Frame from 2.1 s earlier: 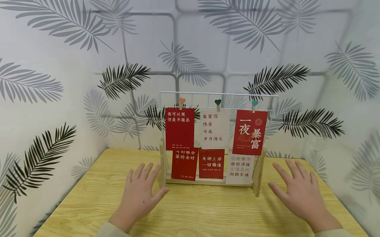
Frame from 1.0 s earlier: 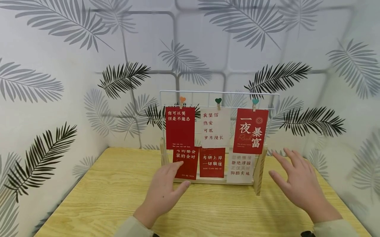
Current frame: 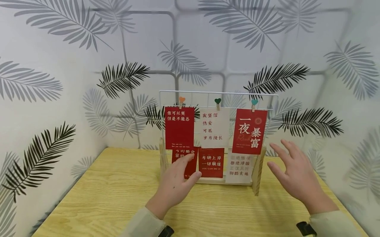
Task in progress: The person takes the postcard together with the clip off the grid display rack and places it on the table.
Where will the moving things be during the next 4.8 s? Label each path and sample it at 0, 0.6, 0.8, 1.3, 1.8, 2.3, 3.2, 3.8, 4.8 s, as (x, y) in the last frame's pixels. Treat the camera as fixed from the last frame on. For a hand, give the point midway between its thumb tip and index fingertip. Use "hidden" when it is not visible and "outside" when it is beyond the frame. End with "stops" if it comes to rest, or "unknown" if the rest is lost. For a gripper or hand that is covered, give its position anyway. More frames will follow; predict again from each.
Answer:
left hand: (198, 159) (205, 158) (208, 157) (217, 154) (228, 147) (231, 143) (234, 140) stops
right hand: (264, 151) (261, 145) (261, 143) (264, 132) (260, 117) (255, 109) (248, 104) stops

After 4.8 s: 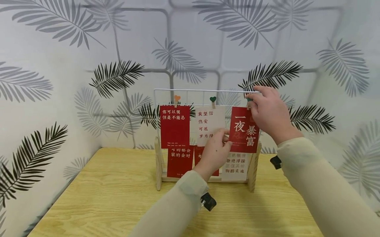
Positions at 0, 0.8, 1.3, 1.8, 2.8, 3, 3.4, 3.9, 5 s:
red postcard with large white characters: (244, 130) (244, 131) (245, 131) (245, 130) (244, 131) (244, 131) (242, 131) (237, 134) (235, 144)
light teal heart clip: (249, 103) (249, 104) (249, 104) (249, 104) (249, 106) (249, 105) (249, 104) (252, 108) (260, 125)
left hand: (230, 135) (231, 135) (231, 136) (230, 136) (228, 134) (228, 135) (227, 135) (223, 138) (222, 150)
right hand: (245, 101) (245, 101) (245, 101) (245, 103) (247, 104) (247, 103) (247, 102) (250, 105) (257, 123)

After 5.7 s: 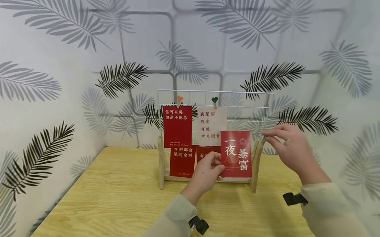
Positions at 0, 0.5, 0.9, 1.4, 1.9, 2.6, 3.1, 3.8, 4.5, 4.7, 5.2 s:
red postcard with large white characters: (236, 154) (236, 160) (236, 167) (237, 177) (238, 183) (238, 191) (239, 196) (240, 199) (241, 203) stops
light teal heart clip: (262, 138) (265, 151) (265, 159) (267, 170) (267, 176) (268, 183) (266, 190) (267, 194) stops
left hand: (223, 159) (222, 164) (222, 170) (224, 178) (224, 184) (225, 191) (227, 195) stops
right hand: (260, 135) (261, 145) (261, 152) (262, 160) (262, 168) (261, 173) (261, 180) (261, 184) (260, 184) (260, 184) (260, 180)

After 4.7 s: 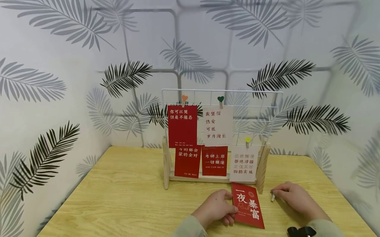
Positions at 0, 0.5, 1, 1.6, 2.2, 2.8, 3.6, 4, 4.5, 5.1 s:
left hand: (234, 197) (235, 197) (234, 194) (234, 190) (234, 188) (231, 182) (229, 173) (227, 170) (222, 164) (217, 158)
right hand: (267, 185) (266, 181) (267, 178) (270, 173) (269, 169) (271, 164) (272, 158) (267, 155) (259, 151) (251, 142)

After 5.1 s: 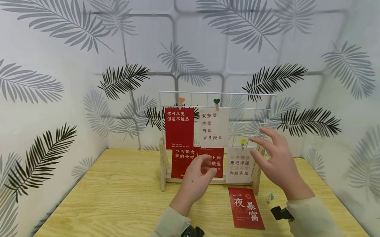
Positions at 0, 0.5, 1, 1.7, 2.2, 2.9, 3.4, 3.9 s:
left hand: (213, 159) (208, 149) (205, 141) (199, 137) (200, 131) (203, 130) stops
right hand: (247, 144) (243, 137) (239, 128) (228, 116) (224, 108) (219, 103) (216, 102) (216, 102)

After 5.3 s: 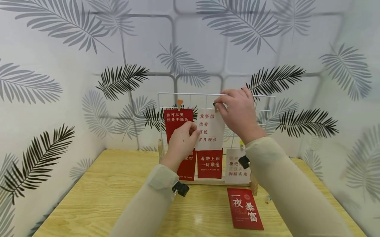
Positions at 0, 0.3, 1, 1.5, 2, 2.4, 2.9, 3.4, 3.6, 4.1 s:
white postcard with red writing: (211, 130) (211, 130) (211, 131) (211, 132) (211, 139) (211, 145) (211, 152) (210, 158) (210, 162) (212, 170)
dark green heart clip: (216, 106) (215, 106) (216, 106) (218, 107) (220, 111) (225, 118) (227, 127) (233, 135) (237, 138) (245, 146)
left hand: (200, 130) (199, 130) (200, 131) (199, 132) (199, 138) (199, 145) (199, 152) (198, 157) (199, 160) (200, 167)
right hand: (215, 104) (215, 104) (216, 103) (218, 103) (220, 107) (225, 115) (227, 124) (233, 131) (236, 135) (244, 144)

